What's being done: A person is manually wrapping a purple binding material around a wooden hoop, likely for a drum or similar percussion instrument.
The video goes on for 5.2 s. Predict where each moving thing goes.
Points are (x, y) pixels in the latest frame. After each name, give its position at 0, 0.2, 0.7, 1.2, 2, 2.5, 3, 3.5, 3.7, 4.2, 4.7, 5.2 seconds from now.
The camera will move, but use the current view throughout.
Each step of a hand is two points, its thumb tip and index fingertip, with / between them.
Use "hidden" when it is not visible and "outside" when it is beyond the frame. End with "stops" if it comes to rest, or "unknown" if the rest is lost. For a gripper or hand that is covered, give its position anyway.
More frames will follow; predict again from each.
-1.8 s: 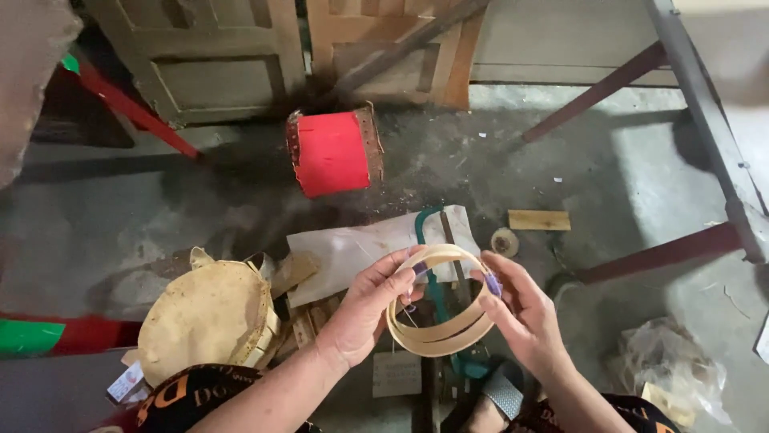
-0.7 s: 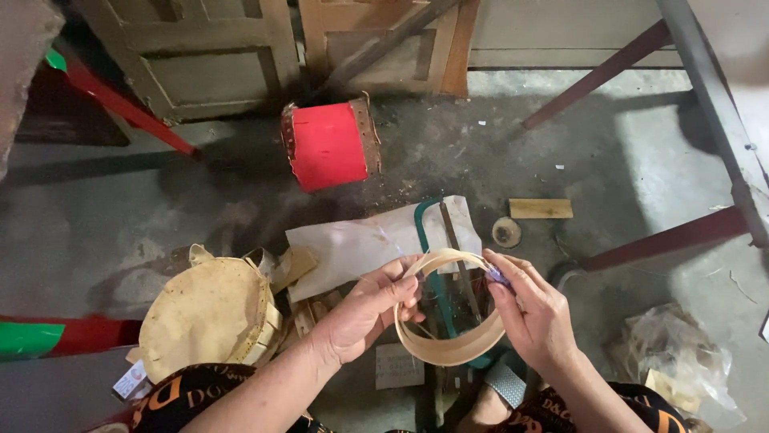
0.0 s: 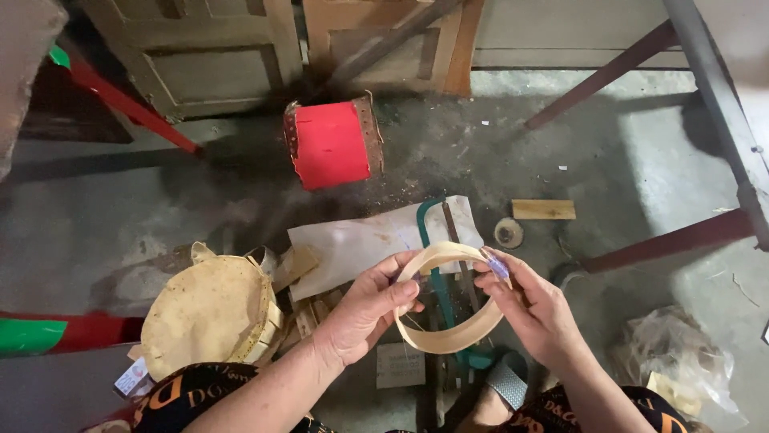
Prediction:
wooden hoop with purple binding: (448, 293) (448, 294) (451, 294) (460, 285) (439, 267) (449, 281) (435, 274) (429, 271) (425, 284) (431, 276) (440, 288) (361, 243)
wooden hoop with purple binding: (449, 301) (449, 303) (452, 302) (463, 293) (448, 303) (449, 324) (441, 300) (461, 288) (467, 270) (422, 263) (434, 274) (521, 222)
left hand: (414, 288)/(428, 257) (414, 285)/(427, 256) (415, 287)/(428, 254) (420, 299)/(431, 259) (411, 280)/(419, 257) (426, 308)/(431, 263) (411, 275)/(412, 251) (391, 255)/(401, 248) (409, 271)/(409, 255) (382, 244)/(406, 254) (397, 245)/(417, 256) (361, 233)/(361, 210)
right hand: (493, 291)/(485, 254) (496, 296)/(486, 259) (497, 296)/(486, 253) (509, 276)/(499, 241) (490, 286)/(478, 271) (477, 298)/(472, 273) (482, 292)/(485, 263) (507, 275)/(510, 255) (518, 261)/(518, 234) (508, 261)/(493, 236) (497, 289)/(480, 282) (561, 261)/(558, 244)

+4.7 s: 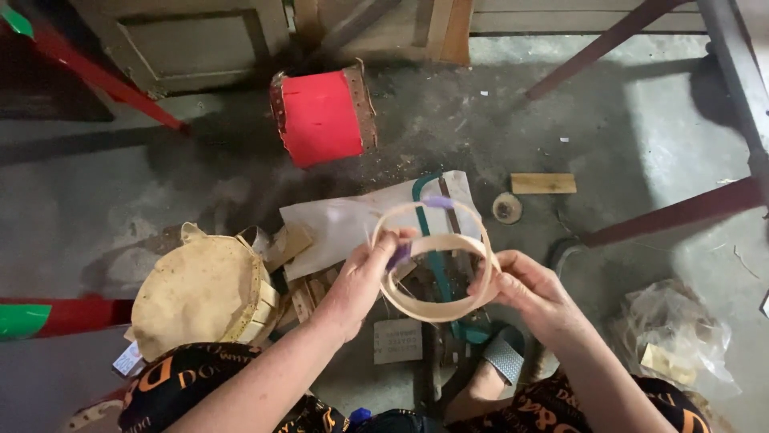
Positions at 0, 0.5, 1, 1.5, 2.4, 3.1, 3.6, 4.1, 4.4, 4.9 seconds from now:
wooden hoop with purple binding: (440, 273) (358, 227) (406, 251) (425, 250) (433, 266) (443, 294) (443, 298) (444, 298) (446, 297) (441, 301)
wooden hoop with purple binding: (434, 259) (524, 203) (441, 250) (432, 258) (437, 277) (444, 301) (445, 305) (446, 305) (447, 303) (441, 308)
left hand: (395, 229)/(417, 240) (357, 216)/(358, 193) (371, 227)/(386, 247) (371, 231)/(394, 250) (416, 279)/(411, 272) (432, 301)/(416, 293) (440, 302)/(437, 283) (437, 305)/(444, 282) (435, 307)/(414, 303) (434, 280)/(428, 273)
right hand: (498, 273)/(481, 266) (565, 244)/(563, 226) (451, 303)/(453, 296) (442, 310)/(439, 301) (480, 300)/(512, 265) (483, 272)/(476, 244) (489, 269)/(481, 246) (489, 271)/(479, 249) (486, 269)/(479, 247) (469, 276)/(459, 251)

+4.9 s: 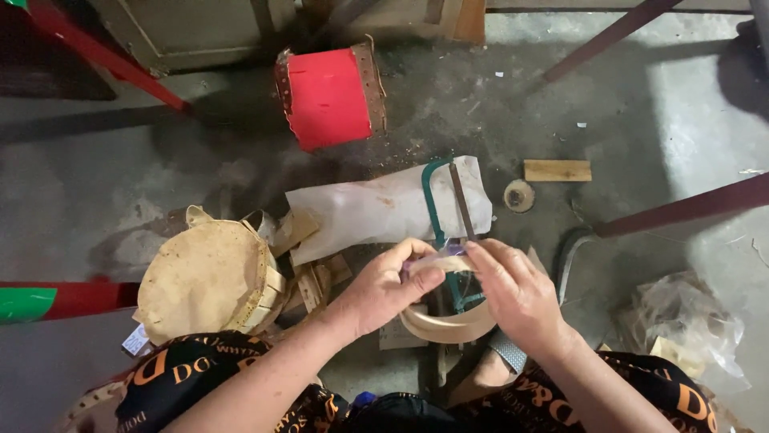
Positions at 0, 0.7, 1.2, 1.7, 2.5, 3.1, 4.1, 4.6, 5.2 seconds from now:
wooden hoop with purple binding: (449, 292) (442, 308) (444, 306) (445, 307) (449, 313) (442, 305) (442, 305) (444, 300) (440, 276)
wooden hoop with purple binding: (449, 300) (442, 315) (444, 310) (445, 310) (449, 318) (448, 311) (446, 308) (446, 306) (447, 278)
left hand: (443, 271)/(436, 264) (448, 265)/(434, 284) (440, 258)/(424, 285) (438, 261)/(439, 269) (436, 269)/(436, 279) (431, 252)/(433, 283) (422, 245)/(433, 272) (415, 249)/(436, 271) (400, 246)/(423, 246)
right hand: (478, 267)/(469, 241) (460, 288)/(455, 256) (471, 279)/(461, 248) (473, 278)/(462, 257) (472, 282)/(468, 262) (474, 271)/(463, 258) (480, 267)/(459, 252) (484, 267)/(468, 248) (504, 248)/(468, 231)

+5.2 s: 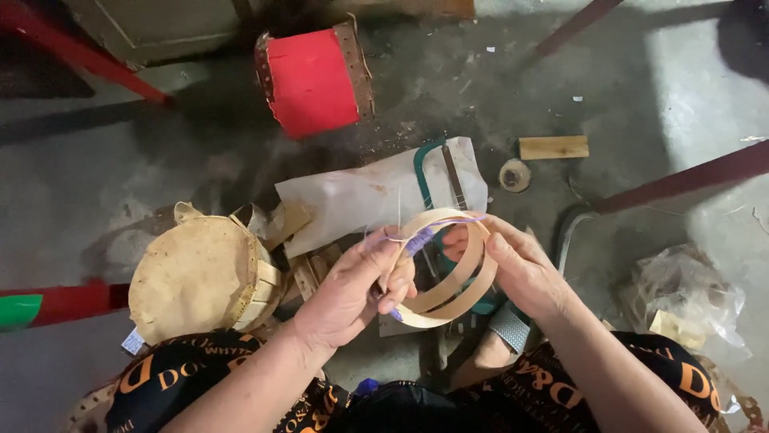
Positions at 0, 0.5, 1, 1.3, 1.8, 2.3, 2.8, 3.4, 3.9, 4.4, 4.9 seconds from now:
wooden hoop with purple binding: (434, 267) (434, 272) (419, 251) (423, 254) (447, 295) (438, 285) (441, 289) (440, 292) (447, 289) (450, 287) (442, 295)
wooden hoop with purple binding: (441, 268) (435, 271) (419, 252) (423, 254) (447, 300) (438, 293) (441, 296) (440, 297) (447, 293) (450, 291) (442, 303)
left hand: (391, 238)/(415, 237) (380, 239)/(391, 250) (354, 231)/(369, 235) (362, 236)/(362, 269) (432, 262)/(438, 221) (427, 264)/(428, 221) (430, 271)/(436, 234) (430, 264)/(433, 242) (423, 268)/(429, 224) (423, 258)/(440, 246) (441, 273)/(444, 243)
right hand: (499, 235)/(462, 219) (476, 241)/(452, 221) (479, 257)/(449, 226) (474, 250)/(447, 219) (456, 268)/(456, 242) (459, 270)/(456, 227) (458, 267)/(451, 242) (465, 267)/(453, 249) (482, 249)/(473, 237) (485, 255)/(478, 241) (448, 276)/(458, 235)

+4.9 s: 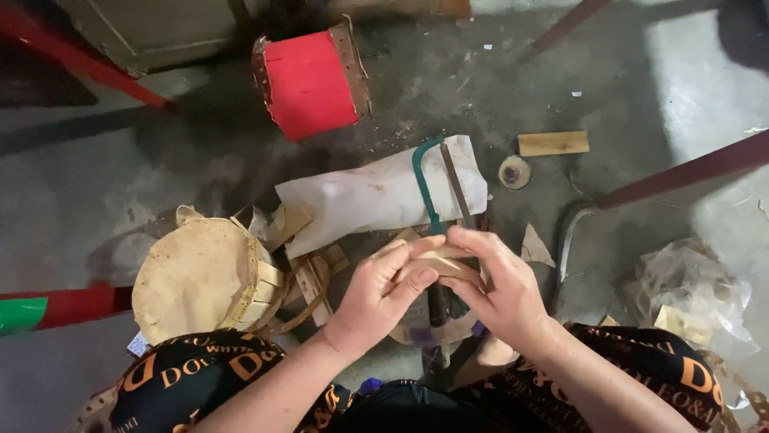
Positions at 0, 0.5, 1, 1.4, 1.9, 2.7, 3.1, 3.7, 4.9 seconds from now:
wooden hoop with purple binding: (440, 293) (437, 288) (435, 291) (435, 292) (433, 289) (434, 294) (437, 273) (443, 291) (443, 292)
wooden hoop with purple binding: (440, 302) (437, 299) (435, 300) (435, 299) (433, 294) (434, 296) (437, 281) (443, 301) (443, 293)
left hand: (438, 271)/(441, 241) (438, 279)/(437, 228) (436, 281)/(439, 240) (442, 284)/(434, 241) (425, 248)/(424, 230) (426, 256)/(427, 236) (423, 264)/(430, 229) (448, 294)/(443, 255) (412, 243)/(423, 231)
right hand: (446, 274)/(456, 233) (450, 270)/(454, 230) (455, 268)/(452, 241) (456, 265)/(451, 244) (459, 262)/(444, 229) (457, 259)/(445, 241) (459, 263)/(468, 230) (460, 271)/(465, 259) (473, 240)/(451, 237)

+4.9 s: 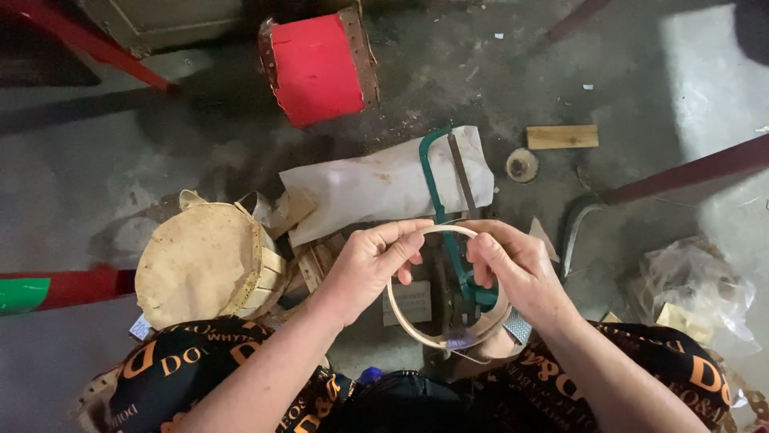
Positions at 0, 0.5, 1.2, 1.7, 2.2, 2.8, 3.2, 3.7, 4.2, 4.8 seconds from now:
wooden hoop with purple binding: (448, 286) (448, 292) (447, 281) (450, 263) (394, 196) (387, 200) (416, 218) (416, 209) (413, 216) (443, 251)
wooden hoop with purple binding: (448, 287) (448, 293) (447, 282) (450, 263) (395, 196) (388, 200) (417, 218) (416, 209) (413, 216) (443, 251)
left hand: (418, 236)/(429, 224) (418, 238)/(431, 229) (417, 239)/(430, 227) (392, 222)/(419, 241) (309, 180)/(336, 191) (307, 183)/(331, 197) (341, 190)/(366, 182) (424, 264)/(430, 233) (423, 266)/(425, 251) (422, 308)/(418, 316)
right hand: (480, 234)/(457, 231) (479, 235)/(457, 243) (482, 235)/(456, 245) (506, 229)/(476, 239) (479, 245)/(460, 261) (528, 214)/(525, 162) (469, 252)/(458, 227) (448, 255)/(444, 227) (445, 264)/(442, 247) (472, 270)/(479, 265)

